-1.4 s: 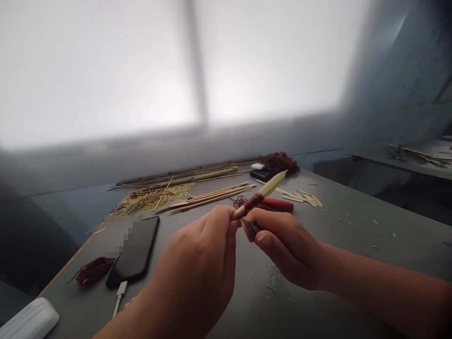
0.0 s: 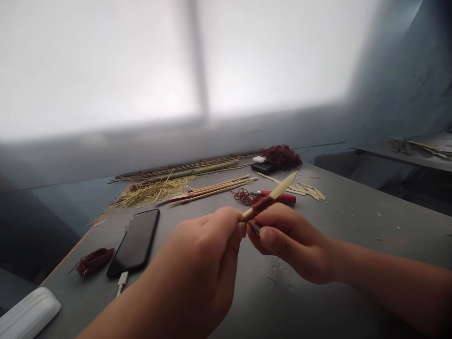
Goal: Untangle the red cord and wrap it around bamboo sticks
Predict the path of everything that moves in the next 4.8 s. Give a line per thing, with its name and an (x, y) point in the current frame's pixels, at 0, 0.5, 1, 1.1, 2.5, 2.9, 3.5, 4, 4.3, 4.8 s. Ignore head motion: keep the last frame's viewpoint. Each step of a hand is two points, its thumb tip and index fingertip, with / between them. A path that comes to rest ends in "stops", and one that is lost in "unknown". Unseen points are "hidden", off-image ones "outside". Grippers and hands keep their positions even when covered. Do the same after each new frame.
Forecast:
bamboo arrow with red cord binding: (246, 216) (244, 210) (245, 210) (241, 209) (241, 205) (197, 268) (230, 222) (228, 209) (235, 207) (235, 205)
orange-red utility knife: (256, 229) (254, 222) (255, 223) (254, 223) (251, 216) (272, 213) (265, 231) (264, 224) (251, 219) (250, 222)
left hand: (234, 227)/(237, 258) (222, 227)/(235, 250) (239, 224)/(238, 255) (233, 223)/(235, 249) (240, 209)/(238, 238) (228, 202)/(223, 215) (229, 208)/(229, 220) (227, 204)/(222, 216) (228, 211)/(229, 226) (225, 217)/(229, 226)
right hand: (257, 235)/(274, 251) (254, 224)/(273, 240) (256, 224)/(255, 243) (253, 221)/(267, 243) (251, 219)/(266, 233) (263, 184)/(260, 205) (237, 198)/(244, 207) (248, 184)/(242, 204) (249, 219)/(242, 227) (249, 223)/(249, 237)

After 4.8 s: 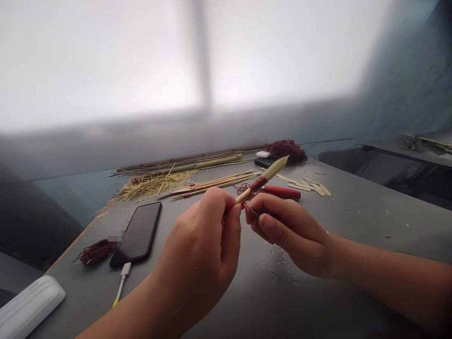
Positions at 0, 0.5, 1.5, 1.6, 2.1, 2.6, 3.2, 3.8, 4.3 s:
bamboo arrow with red cord binding: (242, 198) (245, 201) (197, 250) (197, 252) (215, 255) (216, 256) (218, 257) (214, 265) (224, 256)
orange-red utility knife: (257, 216) (271, 232) (274, 235) (252, 218) (263, 231) stops
left hand: (231, 210)/(235, 219) (238, 220)/(250, 236) (214, 194)/(213, 197) (214, 195)/(214, 198) (232, 203)/(237, 213) (229, 201)/(236, 206) (231, 203)/(235, 213) (233, 204)/(242, 213) (240, 204)/(240, 212)
right hand: (257, 217)/(255, 232) (260, 214)/(259, 235) (236, 204)/(240, 187) (238, 215)/(234, 201) (238, 196)/(234, 203) (243, 192)/(235, 194) (241, 192)/(246, 196) (244, 193)/(243, 207) (238, 199)/(240, 208)

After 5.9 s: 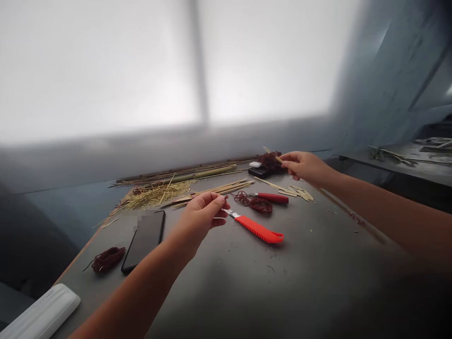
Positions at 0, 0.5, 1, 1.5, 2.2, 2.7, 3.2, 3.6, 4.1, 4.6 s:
bamboo arrow with red cord binding: (332, 198) (334, 192) (351, 200) stops
tangled dark red cord: (256, 203) (256, 203) (256, 203) (256, 203) (256, 203) (256, 203) (258, 205) (258, 198) (265, 203) (252, 220)
bamboo arrow with pointed tip: (215, 193) (215, 193) (215, 193) (215, 193) (215, 193) (215, 193) (217, 194) (217, 191) (217, 239) (231, 262)
left hand: (233, 194)/(226, 205) (171, 188)/(166, 190) (129, 226)/(126, 224) (139, 216)/(141, 214) (129, 234)/(127, 230) (161, 191)/(158, 184) (216, 199)/(214, 192) (221, 193)/(218, 187) (234, 215)/(232, 216) (241, 216)/(250, 232)
right hand: (280, 165)/(278, 163) (294, 174)/(292, 171) (266, 173)/(264, 176) (242, 181)/(242, 178) (248, 180)/(250, 180) (247, 184)/(247, 181) (236, 194)/(235, 191) (241, 174)/(238, 173) (240, 174)/(240, 173) (229, 199)/(233, 208)

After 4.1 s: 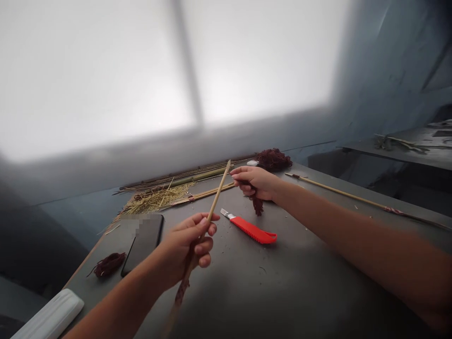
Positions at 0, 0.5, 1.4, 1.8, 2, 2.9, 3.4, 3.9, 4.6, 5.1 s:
tangled dark red cord: (257, 203) (241, 222) (227, 237) (228, 235) (256, 211) (251, 223) (250, 229) (236, 221) (231, 231) (226, 239)
bamboo arrow with pointed tip: (198, 243) (215, 265) (204, 242) (203, 238) (201, 247) (204, 239) (221, 248) (224, 241) (225, 237) (225, 265)
left hand: (217, 219)/(218, 219) (223, 220)/(234, 234) (220, 225)/(218, 236) (220, 229)/(213, 236) (215, 228)/(210, 236) (222, 233)/(213, 239) (227, 232)/(234, 243) (227, 237)/(221, 254) (222, 231)/(223, 252) (219, 221)/(238, 245)
right hand: (229, 176)/(230, 175) (214, 202)/(220, 211) (221, 236)/(216, 227) (227, 233)/(218, 225) (234, 204)/(234, 204) (233, 229)/(236, 232) (221, 232)/(222, 237) (223, 224)/(225, 224) (217, 217)/(223, 223) (217, 226)/(230, 234)

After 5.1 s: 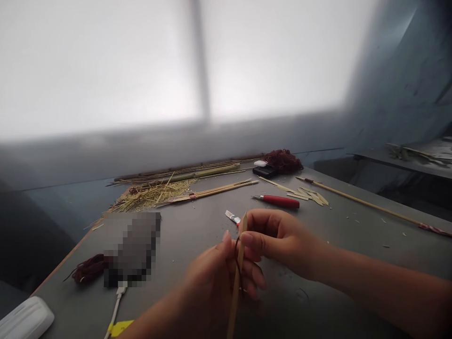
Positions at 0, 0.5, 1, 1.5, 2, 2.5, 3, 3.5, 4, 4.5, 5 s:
tangled dark red cord: (237, 250) (237, 245) (239, 243) (270, 266) (236, 236) (268, 259) (269, 269) stops
bamboo arrow with pointed tip: (236, 285) (234, 264) (234, 260) (230, 265) (225, 262) (227, 263) (236, 258) (240, 251) (230, 250) (235, 254) (236, 256)
left hand: (236, 231)/(259, 264) (244, 245)/(247, 265) (244, 239)/(228, 263) (242, 234)/(234, 263) (243, 233)/(230, 260) (244, 235)/(237, 257) (241, 244)/(241, 275) (247, 244)/(235, 272) (242, 243)/(233, 260) (236, 241)/(243, 262) (238, 245)/(242, 271)
right hand: (237, 238)/(249, 249) (235, 241)/(246, 241) (240, 258)/(245, 249) (238, 258)/(247, 253) (235, 244)/(240, 247) (235, 238)/(241, 239) (239, 247)/(242, 246) (239, 241)/(233, 244) (240, 236)/(243, 240) (238, 239)/(245, 243) (243, 245)/(250, 246)

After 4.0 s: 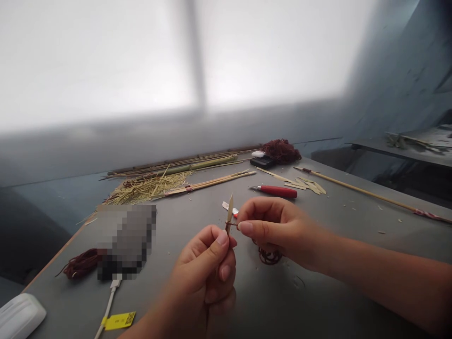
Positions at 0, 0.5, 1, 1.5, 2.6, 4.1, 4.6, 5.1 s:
tangled dark red cord: (269, 254) (270, 258) (269, 258) (272, 262) (267, 258) (270, 272) (272, 282) (272, 284)
bamboo arrow with pointed tip: (225, 240) (231, 244) (232, 247) (232, 259) (208, 285) (210, 276) (215, 275) (216, 276)
left hand: (238, 232)/(229, 250) (232, 231)/(240, 252) (234, 235)/(238, 262) (240, 237)/(243, 270) (235, 223)/(225, 249) (230, 227)/(224, 254) (232, 235)/(226, 264) (232, 232)/(228, 265)
right hand: (236, 225)/(240, 230) (233, 228)/(241, 233) (239, 234)/(247, 236) (234, 234)/(234, 236) (233, 219)/(238, 227) (265, 250)/(234, 228) (270, 263)/(239, 237) (269, 267)/(241, 241)

